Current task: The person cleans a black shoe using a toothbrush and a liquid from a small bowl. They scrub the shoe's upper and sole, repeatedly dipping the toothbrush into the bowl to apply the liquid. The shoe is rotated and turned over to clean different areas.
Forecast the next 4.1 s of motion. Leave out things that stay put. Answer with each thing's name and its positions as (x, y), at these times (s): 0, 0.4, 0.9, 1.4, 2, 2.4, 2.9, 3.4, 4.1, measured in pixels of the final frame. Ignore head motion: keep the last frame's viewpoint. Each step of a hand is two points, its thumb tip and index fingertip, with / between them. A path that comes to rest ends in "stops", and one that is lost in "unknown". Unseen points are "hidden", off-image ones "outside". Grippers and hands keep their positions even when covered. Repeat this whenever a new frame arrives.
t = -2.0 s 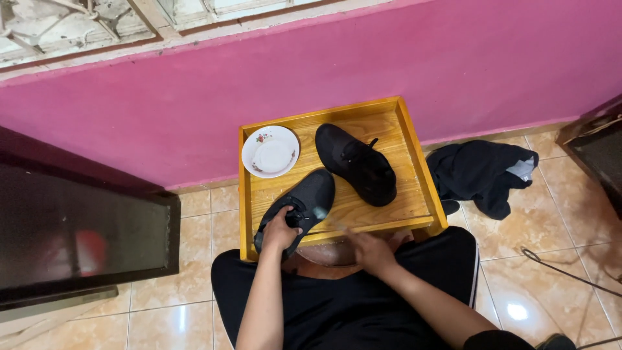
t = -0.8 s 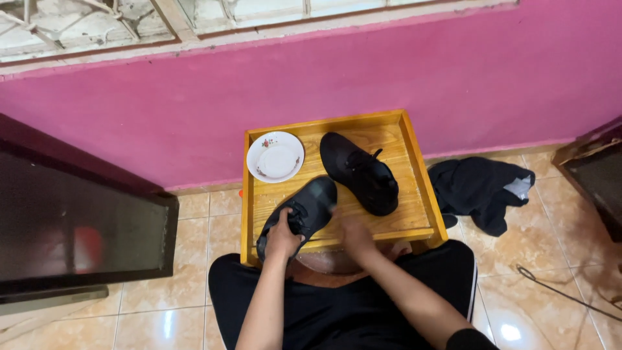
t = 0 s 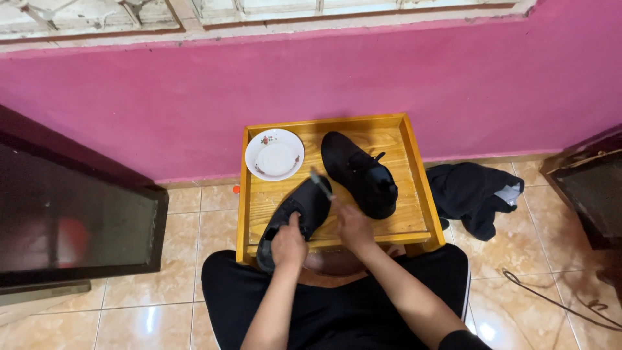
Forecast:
black lace-up shoe: (295, 220) (303, 228) (306, 233) (308, 232) (292, 232) (292, 222) (293, 223) (301, 226) (302, 227)
toothbrush with teal head: (328, 192) (333, 201) (333, 208) (321, 227) (292, 165) (295, 163) (288, 159) (295, 164) (307, 165)
left hand: (301, 237)/(297, 215) (315, 263)/(318, 231) (320, 267)/(324, 236) (349, 281)/(325, 230) (322, 251)/(315, 232) (292, 223)/(288, 226) (285, 208)/(283, 215) (289, 215)/(289, 226) (293, 219)/(289, 226)
right hand: (339, 216)/(330, 199) (351, 225)/(341, 207) (350, 229)/(338, 209) (335, 251)/(326, 233) (296, 173)/(294, 168) (307, 172)/(299, 162) (303, 176)/(294, 164) (308, 179)/(297, 166) (318, 178)/(311, 167)

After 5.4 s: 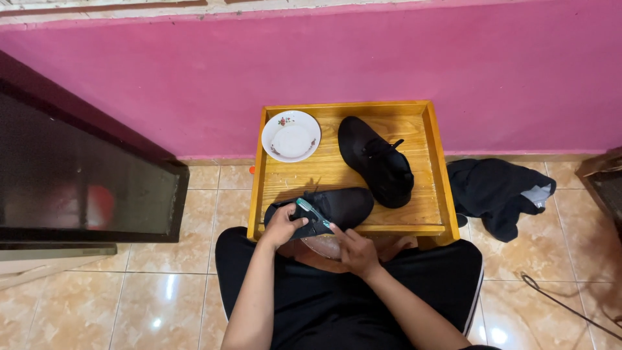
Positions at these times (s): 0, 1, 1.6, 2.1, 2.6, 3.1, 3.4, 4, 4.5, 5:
toothbrush with teal head: (321, 217) (334, 205) (329, 208) (332, 209) (324, 215) (328, 225) (325, 223) (325, 222) (332, 217) (334, 207)
right hand: (341, 240)/(330, 227) (351, 232)/(343, 216) (348, 235)/(339, 220) (348, 235)/(339, 218) (343, 239)/(333, 222) (350, 247)/(338, 229) (349, 245)/(335, 231) (352, 243)/(336, 230) (354, 242)/(341, 225) (354, 232)/(340, 215)

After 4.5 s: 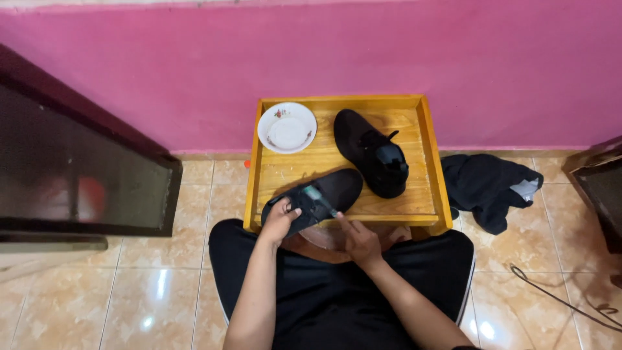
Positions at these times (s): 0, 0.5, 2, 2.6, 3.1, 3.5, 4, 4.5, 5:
black lace-up shoe: (314, 200) (314, 200) (301, 192) (299, 189) (303, 188) (304, 191) (304, 191) (310, 189) (315, 188)
toothbrush with teal head: (328, 207) (330, 197) (329, 148) (306, 134) (312, 134) (306, 133) (336, 158) (349, 211) (343, 216)
left hand: (297, 210)/(297, 201) (296, 211)/(293, 208) (307, 220)/(292, 214) (301, 207)/(294, 208) (303, 209)/(304, 210) (308, 208)/(307, 210) (306, 212)/(313, 203) (302, 210)/(314, 193) (284, 211)/(305, 198)
right hand: (350, 231)/(337, 214) (350, 222)/(336, 204) (342, 168)/(337, 153) (317, 148)/(314, 136) (328, 148)/(321, 139) (321, 151)/(314, 136) (349, 177)/(341, 167) (360, 247)/(357, 223) (354, 249)/(350, 225)

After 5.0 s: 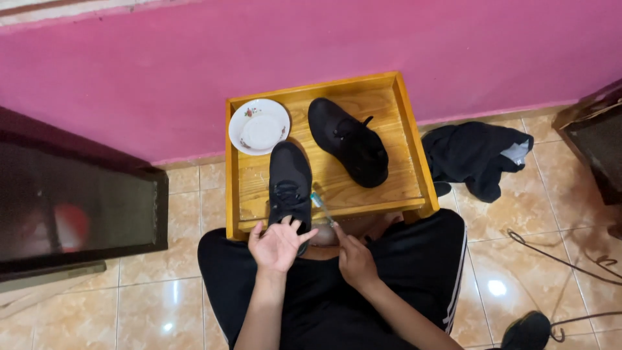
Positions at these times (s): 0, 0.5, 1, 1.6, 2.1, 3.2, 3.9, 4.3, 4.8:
black lace-up shoe: (291, 192) (289, 193) (289, 193) (289, 194) (289, 193) (288, 191) (303, 206) stops
toothbrush with teal head: (327, 214) (321, 217) (315, 220) (313, 217) (327, 203) (323, 213) (326, 190) (310, 202) (298, 153)
left hand: (261, 222)/(282, 204) (258, 223)/(285, 204) (260, 221)/(283, 204) (258, 219)/(286, 203) (257, 218)/(286, 210) (263, 218)/(286, 217) (282, 213)/(276, 198) (289, 214)/(282, 198) (279, 187)/(286, 180)
right hand: (342, 247)/(335, 222) (339, 247)/(331, 224) (334, 253)/(324, 228) (330, 250)/(321, 225) (340, 237)/(335, 213) (337, 246)/(333, 221) (342, 217)/(333, 198) (331, 227)/(318, 210) (316, 171)/(305, 157)

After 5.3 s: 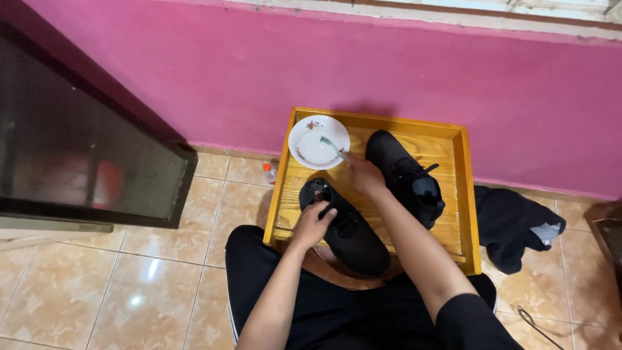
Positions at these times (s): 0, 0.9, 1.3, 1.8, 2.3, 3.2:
black lace-up shoe: (344, 228) (340, 228) (342, 228) (340, 226) (340, 226) (331, 238)
toothbrush with teal head: (338, 152) (337, 147) (343, 157) (352, 217) (351, 207) (361, 203)
left hand: (337, 211)/(335, 208) (317, 214)/(320, 202) (328, 219)/(320, 202) (327, 222)/(332, 202) (325, 223)/(329, 203) (333, 213)/(332, 205)
right hand: (350, 165)/(340, 149) (350, 171)/(341, 154) (357, 176)/(349, 162) (369, 237)/(361, 230) (368, 229)/(359, 219) (377, 222)/(372, 208)

